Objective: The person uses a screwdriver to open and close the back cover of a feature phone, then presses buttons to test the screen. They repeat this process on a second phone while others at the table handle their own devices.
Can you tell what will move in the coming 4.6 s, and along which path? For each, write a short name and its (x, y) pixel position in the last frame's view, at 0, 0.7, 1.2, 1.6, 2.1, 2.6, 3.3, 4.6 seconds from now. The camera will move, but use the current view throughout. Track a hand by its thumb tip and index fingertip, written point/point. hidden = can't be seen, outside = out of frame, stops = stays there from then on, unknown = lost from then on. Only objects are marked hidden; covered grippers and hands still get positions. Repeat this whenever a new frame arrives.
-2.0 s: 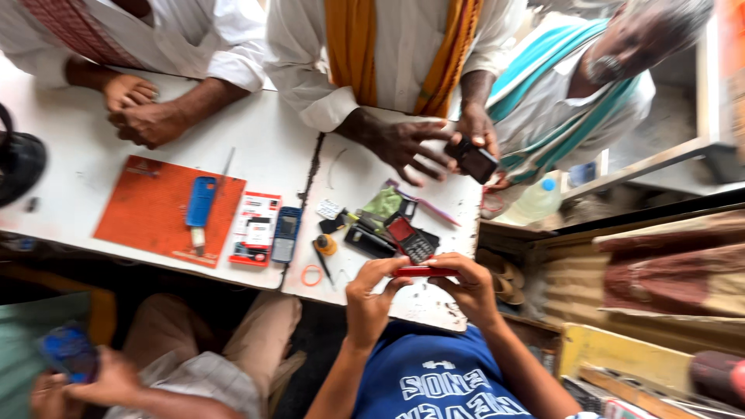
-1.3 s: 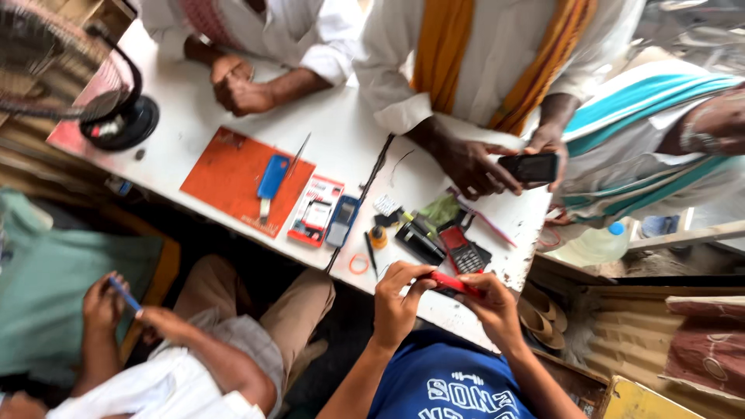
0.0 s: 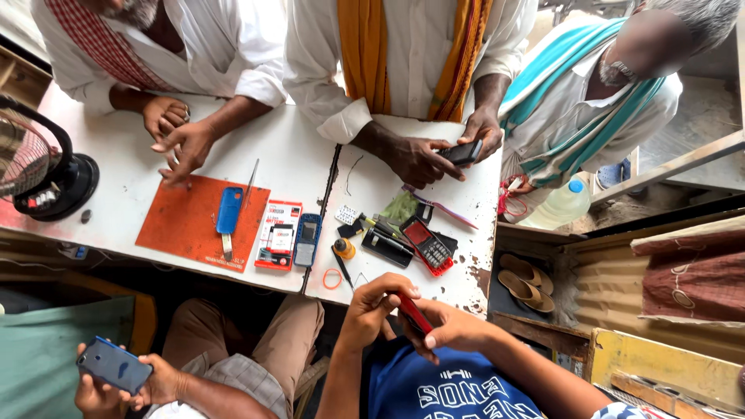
red and black feature phone with lit screen: (414, 317) (447, 226) (446, 246) (449, 243) (443, 243) (445, 244) (442, 252) (428, 267)
left hand: (403, 296)/(412, 292) (414, 303)/(423, 308) (456, 369)/(470, 355) (447, 356)/(459, 351) (436, 344)/(439, 349) (446, 340)/(446, 351) (400, 274)/(397, 253) (412, 268)/(403, 237)
right hand: (427, 343)/(402, 326) (441, 241)/(445, 222) (450, 261)/(445, 237) (452, 260)/(451, 235) (454, 261)/(447, 231) (456, 262)/(448, 233) (442, 283)/(444, 242) (444, 291)/(428, 253)

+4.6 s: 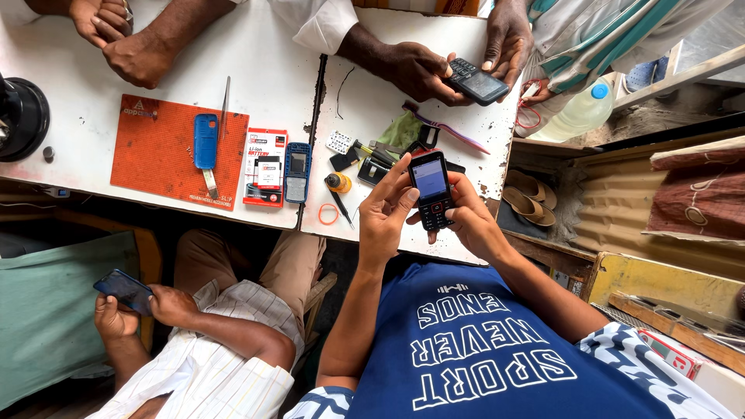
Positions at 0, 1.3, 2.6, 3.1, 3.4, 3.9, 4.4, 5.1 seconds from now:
red and black feature phone with lit screen: (432, 191) (429, 187) (403, 195) (402, 198) (399, 197) (394, 198) (394, 201) (396, 203)
left hand: (415, 193)/(405, 157) (412, 189)/(400, 153) (396, 212)/(365, 172) (392, 217)/(361, 174) (390, 218)/(360, 171) (388, 217)/(358, 174) (385, 223)/(357, 176) (392, 222)/(359, 178)
right hand: (449, 218)/(432, 176) (445, 198)/(431, 170) (424, 201)/(408, 180) (424, 203)/(409, 180) (425, 207)/(405, 182) (418, 212)/(400, 177) stops

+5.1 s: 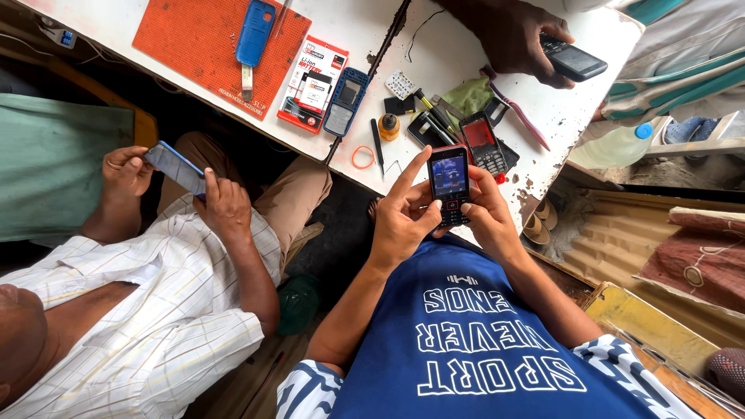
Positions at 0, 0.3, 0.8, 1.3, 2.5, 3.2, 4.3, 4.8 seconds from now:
red and black feature phone with lit screen: (449, 187) (454, 187) (461, 186) (458, 188) (436, 200) (429, 202) (424, 199) (416, 204)
red feature phone with blank reddish screen: (483, 145) (483, 145) (483, 145) (483, 145) (483, 145) (485, 154) (479, 174) (478, 179)
left hand: (440, 205)/(425, 148) (437, 204)/(430, 150) (439, 204)/(436, 151) (438, 207)/(433, 152) (439, 195)/(433, 163) (445, 200)/(424, 157) (437, 194)/(424, 164) (427, 197)/(414, 166)
right hand: (465, 209)/(460, 166) (464, 206)/(461, 167) (453, 205)/(465, 172) (469, 210)/(463, 169) (443, 223)/(446, 195) (479, 176)/(496, 151) (471, 194)/(492, 156) (469, 204)/(497, 164)

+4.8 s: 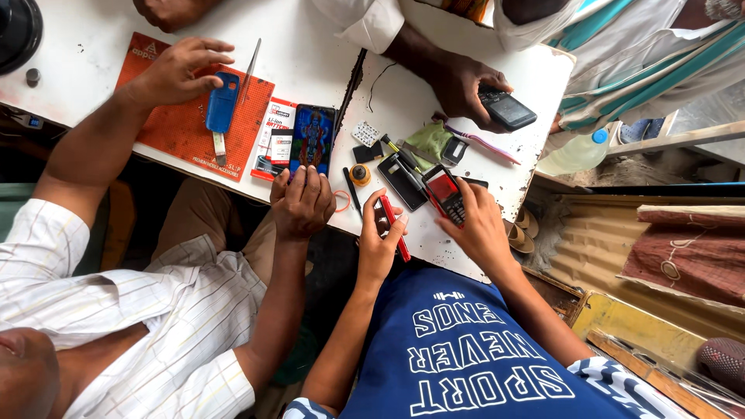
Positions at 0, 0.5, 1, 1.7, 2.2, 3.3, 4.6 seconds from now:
red and black feature phone with lit screen: (392, 227) (388, 238) (381, 242) (380, 236) (378, 231) (407, 197) (405, 202)
red feature phone with blank reddish screen: (446, 196) (416, 201) (409, 181) (419, 195) (423, 186) hidden hidden
black phone back cover: (475, 186) (475, 186) (475, 186) (475, 186) (475, 186) (470, 189) (433, 212)
left hand: (401, 219)/(385, 191) (398, 231)/(381, 201) (393, 234)/(375, 209) (392, 227)/(375, 202) (395, 226)/(378, 200) (433, 202)/(399, 164) (416, 213)/(390, 185)
right hand: (442, 220)/(461, 179) (418, 226)/(427, 180) (414, 205)/(421, 162) (418, 223)/(428, 179) (417, 214)/(427, 169) (471, 198)/(482, 170) (437, 173)/(434, 156)

